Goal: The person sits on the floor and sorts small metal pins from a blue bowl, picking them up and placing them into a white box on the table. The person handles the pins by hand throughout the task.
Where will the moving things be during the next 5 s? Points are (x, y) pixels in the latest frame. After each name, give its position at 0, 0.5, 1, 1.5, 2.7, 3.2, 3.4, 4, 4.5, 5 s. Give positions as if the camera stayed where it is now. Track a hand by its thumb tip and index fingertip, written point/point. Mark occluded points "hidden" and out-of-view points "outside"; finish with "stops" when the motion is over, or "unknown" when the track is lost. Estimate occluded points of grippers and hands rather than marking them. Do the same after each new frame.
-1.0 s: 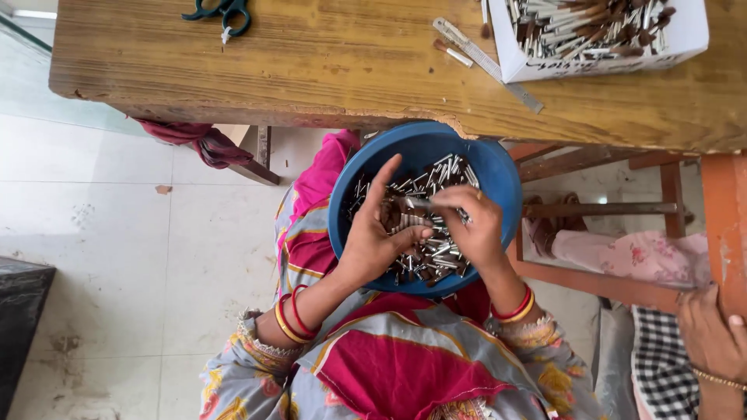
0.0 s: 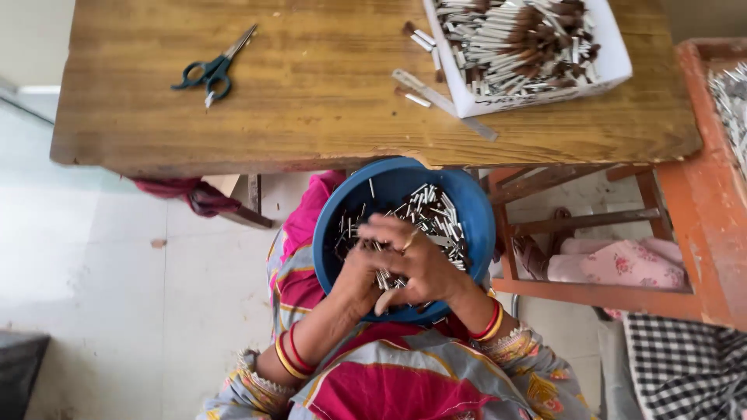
bunch of brown brush heads with metal ferrules: (388, 268) (386, 268) (369, 258) (374, 246) (375, 248) (384, 248) (382, 241) (384, 247) (379, 241) (374, 242)
thin metal comb: (409, 233) (410, 230) (396, 234) (391, 238) (393, 233) (394, 225) (394, 223) (395, 225) (405, 233) (403, 245)
left hand: (397, 264)/(396, 241) (387, 262)/(389, 245) (372, 244)/(371, 230) (387, 257)/(357, 204) (393, 259)/(360, 193) (399, 259)/(360, 193) (397, 254)/(356, 189) (402, 263)/(370, 195) (392, 258)/(365, 189) (393, 258)/(365, 189)
right hand: (380, 295)/(368, 249) (377, 299)/(362, 248) (400, 242)/(398, 229) (410, 245)/(398, 239) (406, 231)/(398, 228) (410, 226)/(399, 223) (411, 229)/(401, 227) (412, 225)/(405, 223) (414, 231)/(407, 231) (406, 231)/(401, 227)

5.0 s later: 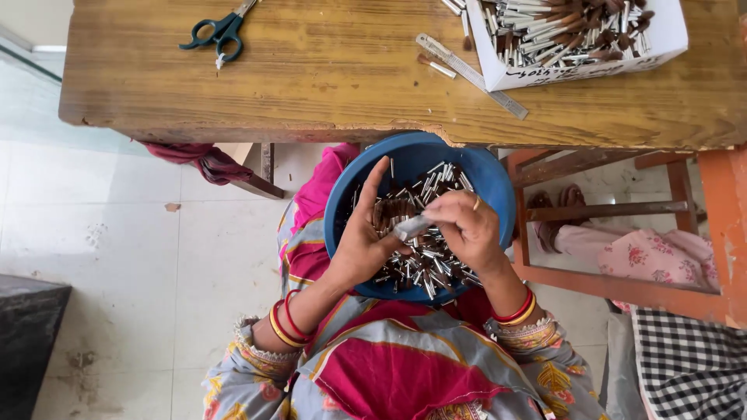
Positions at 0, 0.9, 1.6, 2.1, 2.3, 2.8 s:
bunch of brown brush heads with metal ferrules: (394, 216) (469, 161) outside hidden hidden hidden
thin metal comb: (425, 220) hidden (402, 200) (438, 182) (439, 181) hidden
left hand: (414, 234)/(388, 158) (479, 172)/(496, 125) outside (386, 249)/(378, 194) (382, 214)/(382, 204) (415, 215)/(411, 185)
right hand: (429, 205)/(424, 201) (410, 204)/(408, 191) (401, 208)/(408, 193) (424, 184)/(429, 169) (428, 185)/(431, 168) (409, 213)/(407, 194)

